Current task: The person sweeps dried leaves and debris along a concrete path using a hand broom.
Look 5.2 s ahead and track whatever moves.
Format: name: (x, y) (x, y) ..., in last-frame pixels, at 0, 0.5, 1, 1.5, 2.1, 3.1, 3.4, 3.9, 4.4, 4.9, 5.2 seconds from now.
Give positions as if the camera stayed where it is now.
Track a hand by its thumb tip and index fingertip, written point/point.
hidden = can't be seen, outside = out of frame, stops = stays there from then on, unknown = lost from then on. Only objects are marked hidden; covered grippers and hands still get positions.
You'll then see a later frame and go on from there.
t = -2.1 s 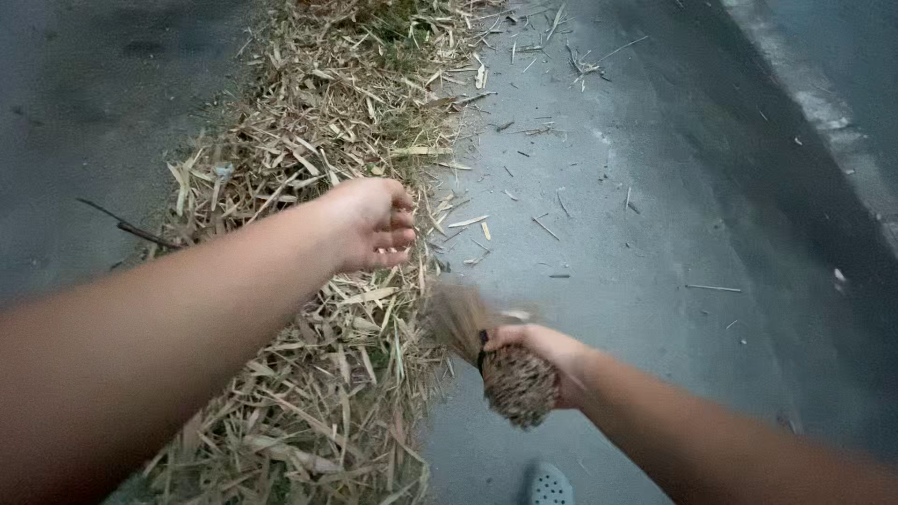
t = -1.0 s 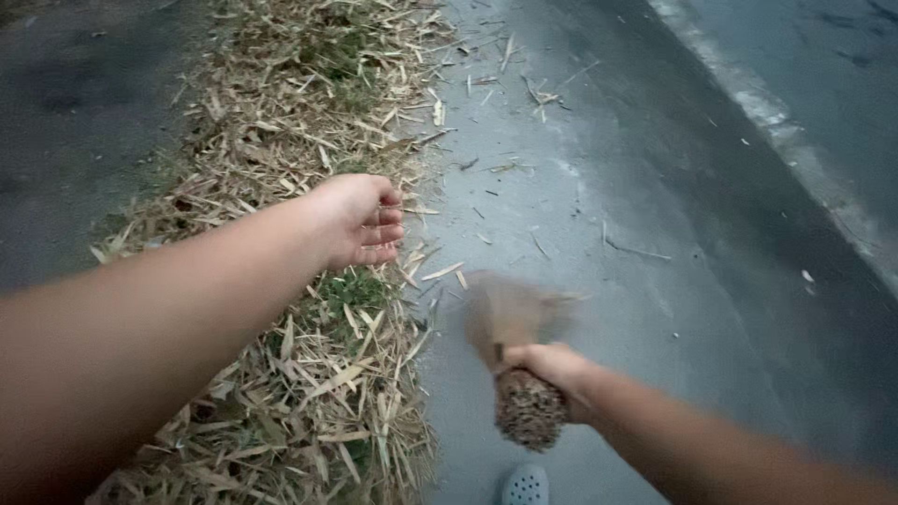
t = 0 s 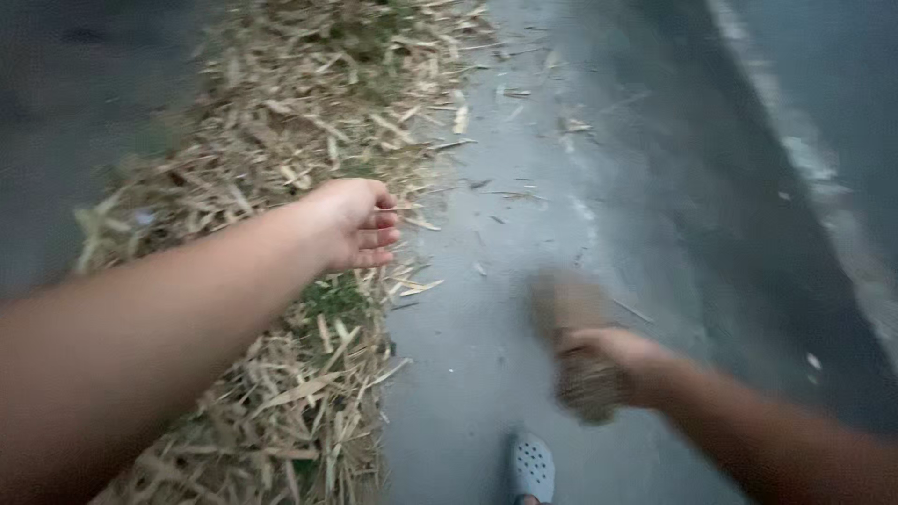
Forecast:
brown stick hand broom with black band: (578, 348) (552, 291) (675, 306) (442, 205) (650, 171) (684, 100) (542, 110) (537, 39) (634, 58) (531, 23) (637, 7)
left hand: (389, 200)/(392, 207) (428, 142)/(430, 149) (430, 130)/(431, 137) (355, 66)/(360, 71) (391, 48)/(394, 52) outside outside outside outside outside outside
right hand: (562, 340)/(564, 356) (557, 294)/(558, 320) (660, 275)/(656, 299) (455, 190)/(449, 222) (633, 151)/(633, 176) (669, 89)/(670, 117) (527, 102)/(531, 128) (538, 30)/(540, 70) (620, 43)/(622, 73) (543, 9)/(540, 39) outside/(635, 32)

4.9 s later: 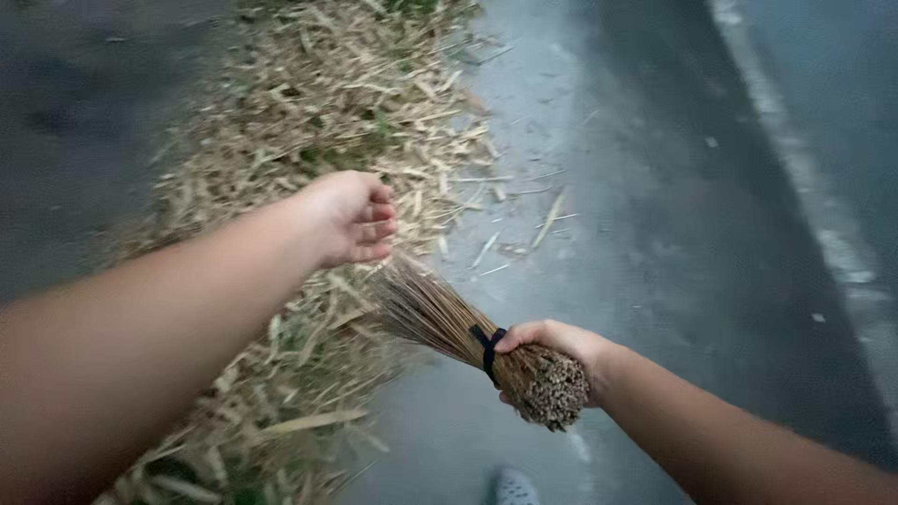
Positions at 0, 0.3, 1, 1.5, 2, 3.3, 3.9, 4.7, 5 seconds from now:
brown stick hand broom with black band: (485, 349) (648, 323) (432, 300) (592, 253) (540, 244) (465, 196) (620, 132) (528, 102) (629, 83)
left hand: (385, 194)/(389, 199) (422, 173)/(427, 176) (305, 156)/(311, 162) (396, 122)/(404, 125) (373, 132)/(379, 135) (357, 65)/(360, 69) (435, 23)/(437, 28) (438, 8)/(439, 15) outside
right hand: (501, 345)/(498, 365) (639, 313)/(643, 345) (427, 298)/(429, 320) (583, 237)/(587, 271) (532, 234)/(543, 256) (455, 189)/(460, 211) (609, 119)/(618, 152) (540, 87)/(537, 120) (633, 78)/(638, 107)

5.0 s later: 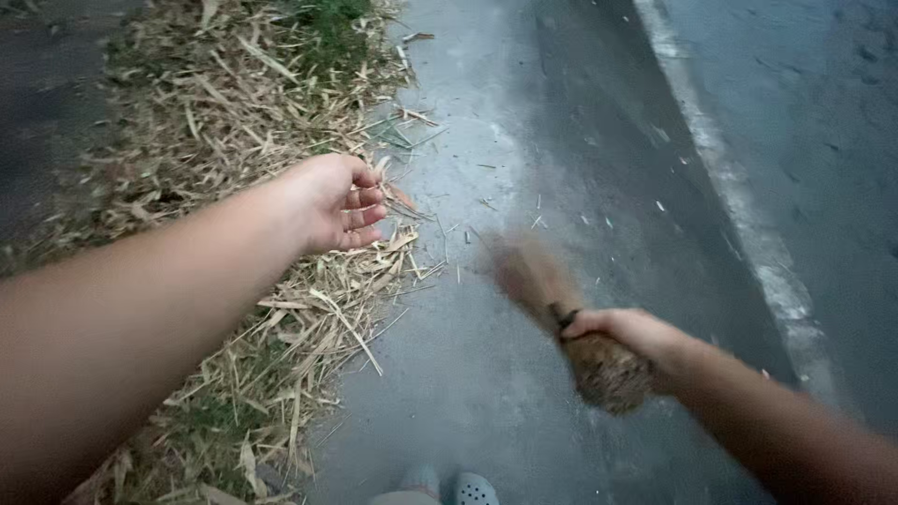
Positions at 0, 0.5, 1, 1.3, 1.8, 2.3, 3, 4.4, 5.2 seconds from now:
brown stick hand broom with black band: (567, 323) (469, 321) (360, 286) (538, 237) (463, 242) (485, 183) (413, 199) (420, 132) (534, 117)
left hand: (369, 180)/(375, 183) (267, 179)/(270, 184) (271, 142)/(275, 147) (345, 109)/(348, 117) (311, 114)/(313, 120) (361, 63)/(364, 66) (287, 54)/(293, 58) (348, 13)/(354, 19) outside
right hand: (572, 329)/(580, 349) (450, 314)/(453, 332) (382, 286)/(387, 306) (535, 232)/(542, 255) (445, 238)/(452, 254) (497, 173)/(500, 207) (398, 200)/(408, 218) (431, 119)/(432, 151) (524, 100)/(526, 123)

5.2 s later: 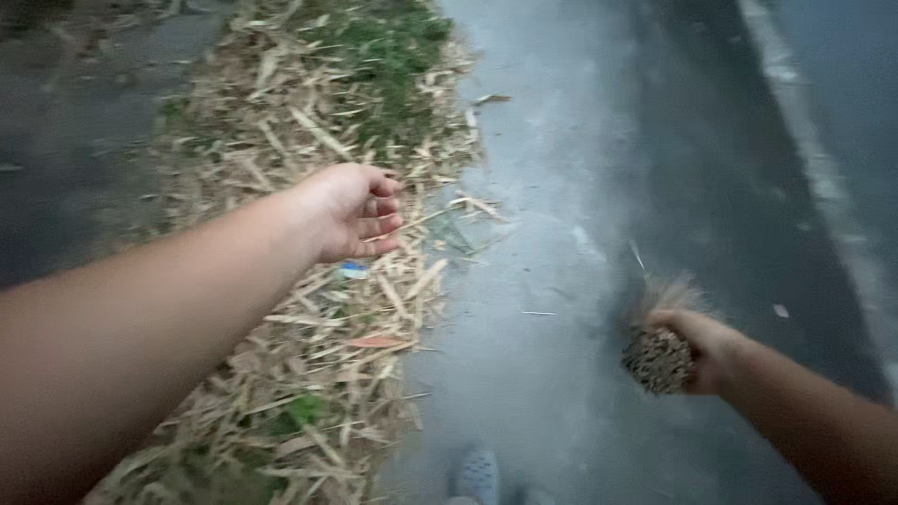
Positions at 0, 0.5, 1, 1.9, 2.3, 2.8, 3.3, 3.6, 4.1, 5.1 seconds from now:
brown stick hand broom with black band: (662, 341) (442, 311) (689, 248) (626, 175) (630, 192) (481, 164) (640, 115) (515, 140) (583, 70) (509, 50)
left hand: (389, 187)/(397, 190) (342, 150)/(341, 155) (407, 116)/(413, 122) (440, 62)/(445, 67) (393, 71)/(394, 79) (366, 33)/(371, 36) (399, 17)/(402, 21) (391, 13)/(392, 17) outside outside
right hand: (650, 317)/(647, 337) (464, 309)/(457, 336) (675, 232)/(671, 268) (637, 176)/(641, 209) (617, 182)/(623, 210) (503, 157)/(503, 187) (627, 105)/(631, 128) (511, 133)/(512, 159) (589, 61)/(589, 92) (530, 30)/(525, 67)

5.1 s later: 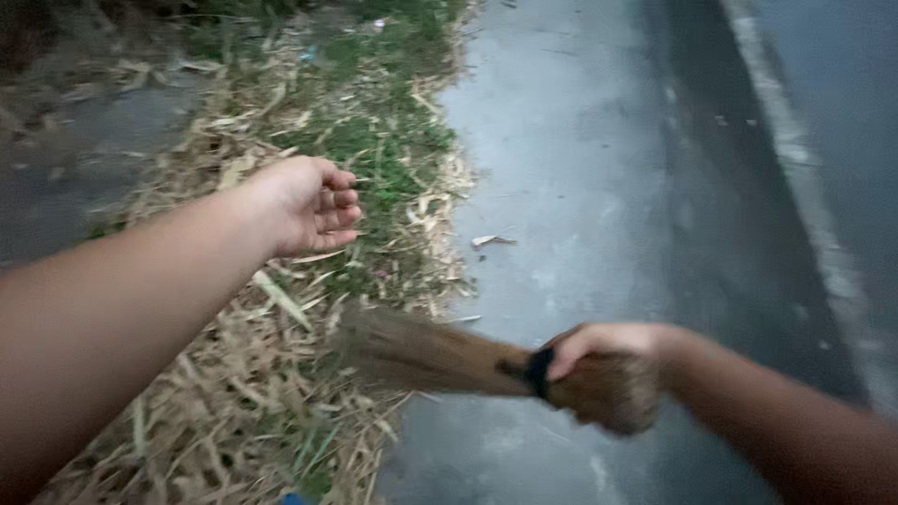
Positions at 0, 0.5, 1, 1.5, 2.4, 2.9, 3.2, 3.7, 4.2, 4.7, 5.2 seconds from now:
brown stick hand broom with black band: (512, 370) (683, 286) (560, 244) (751, 255) (623, 166) (583, 169) (538, 130) (680, 112) (519, 128) (581, 60) (529, 75)
left hand: (343, 180)/(351, 182) (378, 148)/(380, 152) (406, 111)/(409, 114) (491, 76)/(496, 79) (444, 40)/(446, 45) (418, 55)/(421, 58) (420, 36)/(421, 40) outside/(463, 1) (391, 18)/(391, 20) outside outside
right hand: (547, 367)/(535, 387) (673, 269)/(676, 296) (577, 230)/(571, 259) (746, 237)/(749, 263) (628, 157)/(628, 189) (573, 166)/(579, 184) (555, 116)/(556, 141) (668, 100)/(666, 126) (515, 118)/(516, 138) (582, 52)/(584, 74) (521, 70)/(526, 92)

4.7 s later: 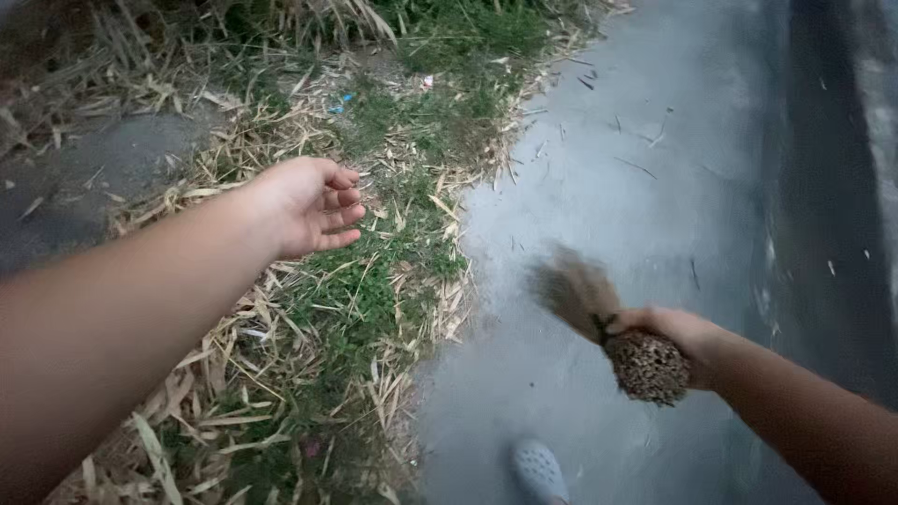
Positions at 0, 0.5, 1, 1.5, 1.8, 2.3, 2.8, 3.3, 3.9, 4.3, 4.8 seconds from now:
brown stick hand broom with black band: (612, 328) (536, 301) (480, 203) (375, 214) (250, 333) outside outside outside outside outside outside
left hand: (346, 184)/(355, 180) (312, 198)/(316, 194) (273, 192)/(275, 185) (59, 339)/(69, 330) outside unknown
right hand: (614, 324)/(613, 347) (523, 298)/(528, 318) (510, 167)/(473, 190) (364, 183)/(367, 190) (212, 287)/(217, 315) outside outside outside outside outside outside

